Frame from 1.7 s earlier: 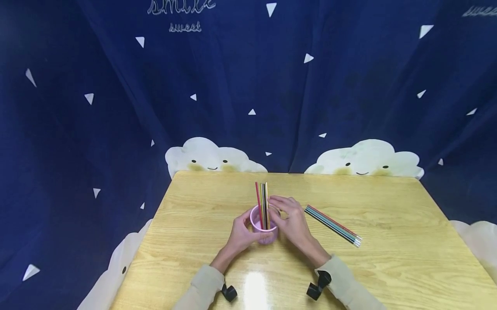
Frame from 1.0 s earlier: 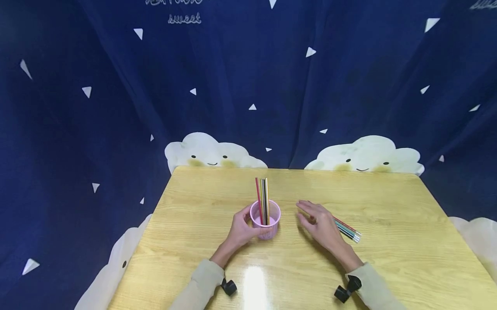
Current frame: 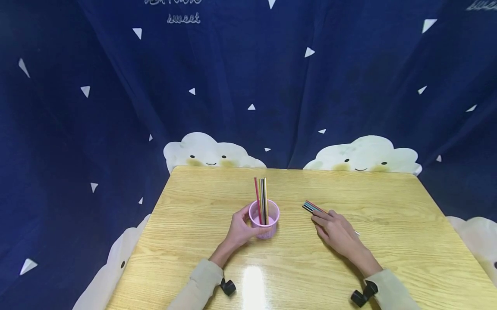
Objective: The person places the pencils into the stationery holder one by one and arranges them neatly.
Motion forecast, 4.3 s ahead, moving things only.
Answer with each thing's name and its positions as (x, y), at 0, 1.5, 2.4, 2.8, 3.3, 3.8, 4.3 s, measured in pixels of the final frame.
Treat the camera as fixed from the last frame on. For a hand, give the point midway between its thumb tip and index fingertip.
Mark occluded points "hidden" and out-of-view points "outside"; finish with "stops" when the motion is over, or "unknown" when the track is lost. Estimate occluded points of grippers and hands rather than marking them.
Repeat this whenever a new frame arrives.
black and yellow pencil: hidden (326, 228) (325, 229) (318, 223) (308, 210) (296, 193) (284, 184)
right hand: (315, 221) (319, 227) (315, 226) (312, 219) (306, 203) (297, 188) (286, 181)

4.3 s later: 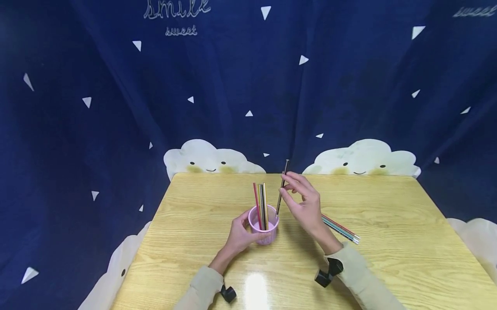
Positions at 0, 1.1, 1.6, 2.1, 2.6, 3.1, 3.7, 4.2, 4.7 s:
black and yellow pencil: (282, 189) (268, 208) stops
right hand: (284, 185) (269, 203) (268, 201) (273, 202) (303, 214) (319, 222) (319, 225) (316, 228) (316, 228)

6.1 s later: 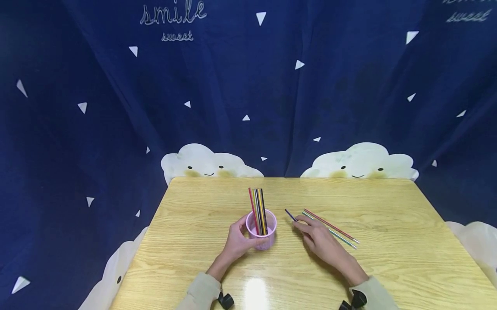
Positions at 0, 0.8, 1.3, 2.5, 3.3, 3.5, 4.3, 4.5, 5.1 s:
dark blue pencil: (305, 230) (291, 210) (284, 195) (266, 209) stops
right hand: (299, 227) (291, 205) (286, 194) (269, 210) (311, 222) (315, 225) (317, 229) stops

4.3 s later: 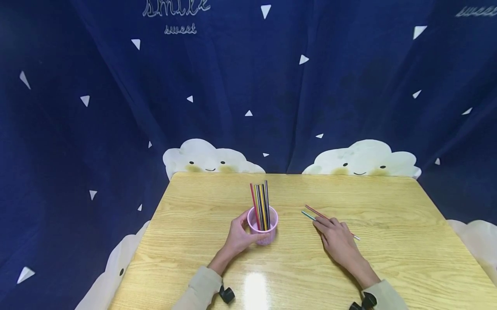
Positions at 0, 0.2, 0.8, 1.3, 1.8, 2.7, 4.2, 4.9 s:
teal pencil: (327, 229) (327, 229) (325, 232) (323, 233) (318, 234) (300, 205) (270, 205) (269, 205)
right hand: (318, 226) (318, 227) (317, 227) (316, 228) (312, 230) (302, 203) (269, 204) (269, 206)

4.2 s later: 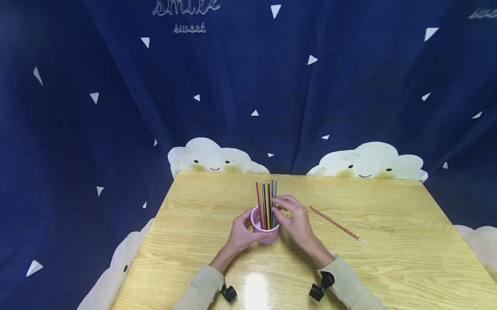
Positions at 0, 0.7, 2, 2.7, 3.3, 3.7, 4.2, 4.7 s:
red pencil: (336, 224) (336, 224) (336, 224) (335, 226) (334, 228) (324, 220) (305, 205) (283, 195)
right hand: (274, 204) (274, 206) (310, 215) (321, 221) (321, 220) (315, 215) (307, 197) (287, 190)

